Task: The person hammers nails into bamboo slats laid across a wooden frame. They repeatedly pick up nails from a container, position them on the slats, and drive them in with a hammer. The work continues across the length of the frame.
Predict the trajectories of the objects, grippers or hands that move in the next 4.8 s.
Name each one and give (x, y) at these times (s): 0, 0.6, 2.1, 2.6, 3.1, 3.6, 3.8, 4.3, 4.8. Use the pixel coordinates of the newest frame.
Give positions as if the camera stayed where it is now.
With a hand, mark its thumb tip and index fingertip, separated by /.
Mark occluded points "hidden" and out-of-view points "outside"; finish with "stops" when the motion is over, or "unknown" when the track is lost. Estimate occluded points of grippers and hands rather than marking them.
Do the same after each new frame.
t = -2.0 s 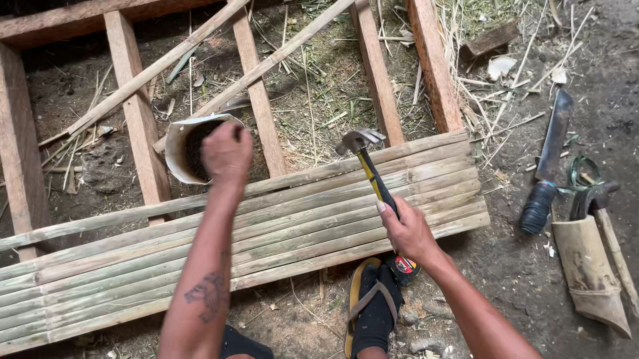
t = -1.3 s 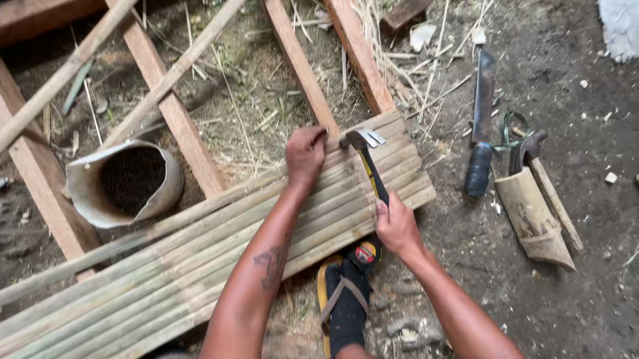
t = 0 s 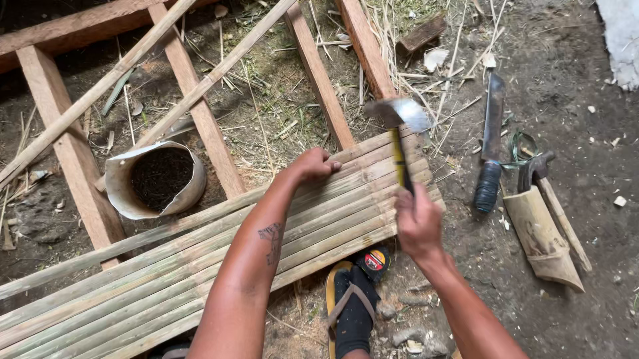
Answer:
claw hammer with black and yellow handle: (400, 155) (430, 193) (270, 201) (277, 205) (281, 199) (275, 191) (274, 200) (299, 203) (294, 187)
long bamboo slat: (145, 238) (146, 236) (107, 247) (107, 247) (121, 240) (132, 236) (134, 235) (147, 223) (151, 224)
small metal nail: hidden hidden (178, 175) (232, 193) (244, 190) (247, 190) (246, 191) hidden hidden
left hand: (342, 167)/(331, 169) (345, 165)/(333, 169) (173, 178)/(173, 180) (232, 196)/(225, 183) (243, 191)/(243, 189) (243, 193)/(244, 191) (242, 192)/(243, 188) (244, 196)/(230, 201) (247, 195)/(234, 203)
right hand: (401, 197)/(399, 199) (410, 212)/(409, 198) (286, 221)/(303, 229) (297, 230)/(313, 233) (302, 228)/(317, 240) (292, 229)/(302, 233) (290, 225)/(306, 231) (316, 231)/(330, 236) (293, 228)/(291, 215)

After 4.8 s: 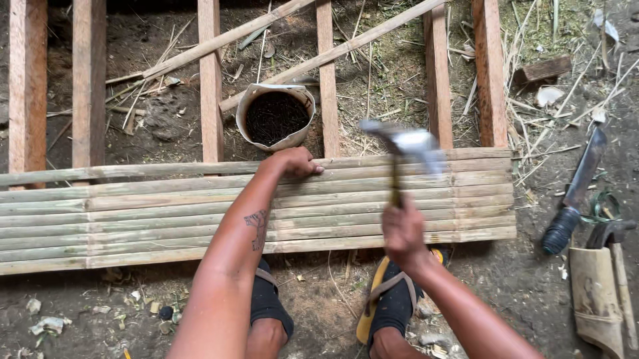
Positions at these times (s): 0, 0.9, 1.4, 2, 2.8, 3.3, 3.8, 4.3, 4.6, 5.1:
claw hammer with black and yellow handle: (396, 172) (358, 187) (357, 184) (315, 200) (194, 180) (196, 178) (231, 193) (183, 170) (198, 179) (209, 177)
long bamboo slat: (226, 168) (229, 172) (222, 173) (222, 173) (207, 166) (187, 167) (197, 165) (191, 160) (199, 169) (200, 165)
left hand: (321, 170)/(305, 173) (319, 178)/(310, 168) (284, 126)/(279, 117) (200, 147)/(201, 141) (186, 167)/(187, 163) (162, 156)/(173, 157) (157, 155)/(160, 168) stops
right hand: (387, 206)/(380, 196) (370, 207)/(379, 208) (366, 202)/(377, 202) (343, 221)/(357, 220) (203, 228)/(215, 238) (197, 215)/(211, 225) (232, 223)/(246, 232) (194, 203)/(209, 212) (166, 208)/(177, 213) (214, 208)/(231, 216)

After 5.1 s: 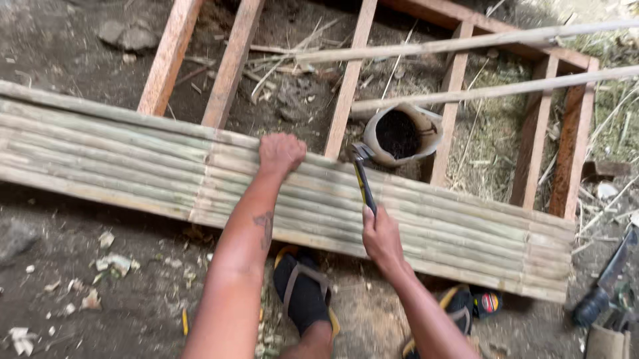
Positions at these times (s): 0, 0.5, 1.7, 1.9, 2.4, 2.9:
claw hammer with black and yellow handle: (363, 182) (373, 203) (227, 170) (229, 128) (225, 116) (247, 146)
long bamboo slat: (321, 162) (318, 153) stops
small metal nail: hidden hidden (158, 160) (172, 132) (194, 119) hidden
left hand: (301, 141)/(291, 152) (347, 126)/(343, 122) (165, 158)/(161, 152) (173, 128)/(171, 122) (196, 116)/(198, 112) (186, 122)/(177, 110)
right hand: (364, 211)/(366, 221) (374, 226)/(377, 230) (263, 192)/(271, 178) (249, 155)/(263, 153) (244, 157)/(255, 158) (263, 169)/(274, 173)

